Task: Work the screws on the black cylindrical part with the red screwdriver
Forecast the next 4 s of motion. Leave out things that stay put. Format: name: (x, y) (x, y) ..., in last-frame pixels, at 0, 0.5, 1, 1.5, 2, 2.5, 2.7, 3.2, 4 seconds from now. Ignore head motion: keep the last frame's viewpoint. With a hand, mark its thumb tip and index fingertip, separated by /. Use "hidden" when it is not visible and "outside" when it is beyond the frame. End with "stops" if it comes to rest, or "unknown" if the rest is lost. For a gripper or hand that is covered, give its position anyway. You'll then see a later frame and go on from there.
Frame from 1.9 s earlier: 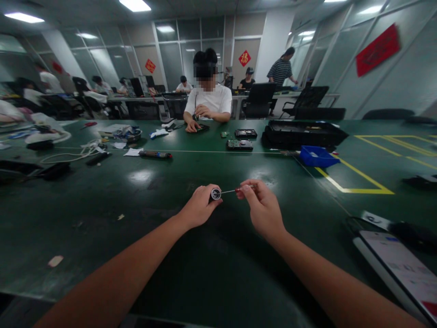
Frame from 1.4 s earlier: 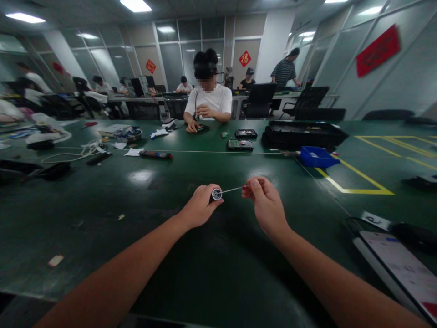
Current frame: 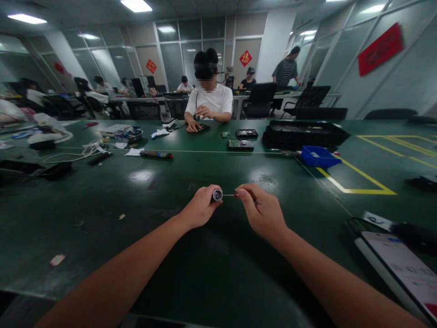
red screwdriver: (237, 195) (238, 194) (239, 195) (239, 195) (238, 190) (241, 188) (239, 190) (239, 193) (244, 188)
right hand: (240, 190)/(235, 192) (240, 191)/(238, 180) (243, 192)/(238, 182) (242, 190)/(237, 186) (245, 183)/(240, 187) (248, 181)/(244, 184) (243, 185)/(240, 187) (239, 192)/(236, 187) (254, 177)/(249, 182)

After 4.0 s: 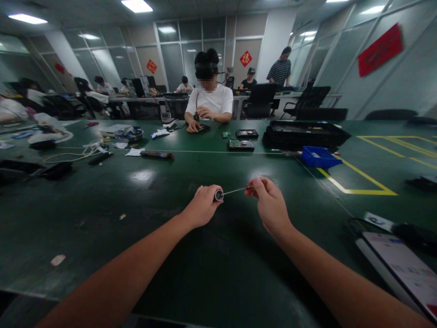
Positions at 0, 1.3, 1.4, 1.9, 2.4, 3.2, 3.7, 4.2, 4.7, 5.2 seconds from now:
red screwdriver: (245, 189) (240, 190) (244, 190) (242, 190) (239, 195) (243, 189) (243, 191) (241, 193) (255, 185) (273, 209)
right hand: (255, 177)/(250, 183) (247, 182)/(243, 186) (252, 179)/(247, 184) (247, 182)/(243, 185) (242, 190)/(238, 195) (249, 181)/(245, 184) (248, 184)/(245, 187) (243, 188)/(240, 189) (247, 185)/(244, 185) (233, 207)/(231, 208)

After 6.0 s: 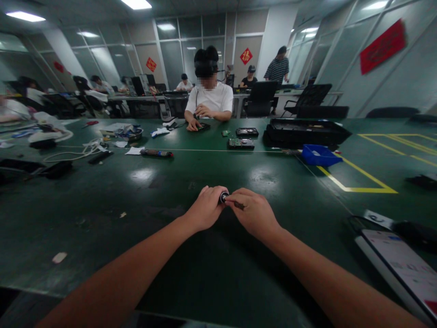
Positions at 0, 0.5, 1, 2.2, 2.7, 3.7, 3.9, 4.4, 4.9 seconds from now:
red screwdriver: (240, 206) (239, 206) (244, 191) (240, 196) (239, 195) (241, 187) (243, 187) (240, 188) (240, 191)
left hand: (225, 202)/(228, 198) (226, 203)/(231, 199) (224, 198)/(225, 194) stops
right hand: (231, 202)/(223, 200) (231, 203)/(226, 206) (238, 192)/(231, 189) (234, 193)/(242, 199) (232, 201)/(231, 193) (250, 179)/(246, 183) (254, 177)/(250, 181) (246, 184)/(243, 183) (237, 194)/(239, 192)

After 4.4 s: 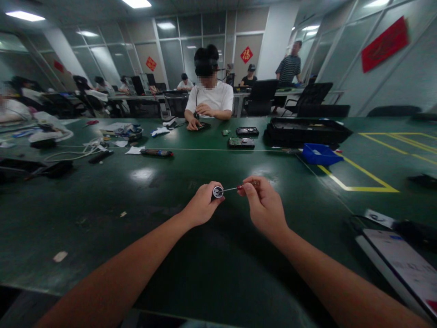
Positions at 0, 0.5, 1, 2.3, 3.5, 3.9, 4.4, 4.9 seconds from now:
right hand: (246, 183)/(243, 182) (237, 193)/(240, 191) (241, 194)/(237, 174) (252, 177)/(245, 183) (238, 196)/(237, 185) (238, 196)/(234, 186) (249, 178)/(244, 183) (246, 183)/(242, 185)

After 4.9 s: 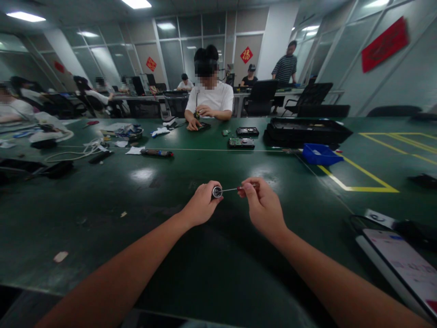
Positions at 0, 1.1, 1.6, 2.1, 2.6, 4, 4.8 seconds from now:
right hand: (246, 183)/(242, 185) (240, 190)/(234, 188) (243, 186)/(241, 184) (255, 177)/(249, 181) (235, 191)/(245, 199) (256, 175)/(251, 181) (234, 191)/(251, 202)

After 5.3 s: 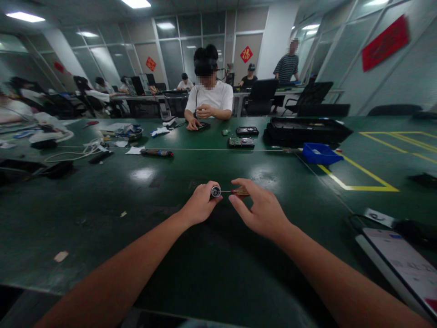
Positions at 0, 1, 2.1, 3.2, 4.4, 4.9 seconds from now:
right hand: (233, 197)/(231, 184) (248, 179)/(245, 182) (249, 179)/(244, 180) (239, 191)/(236, 187) (246, 183)/(242, 184) (245, 183)/(242, 185)

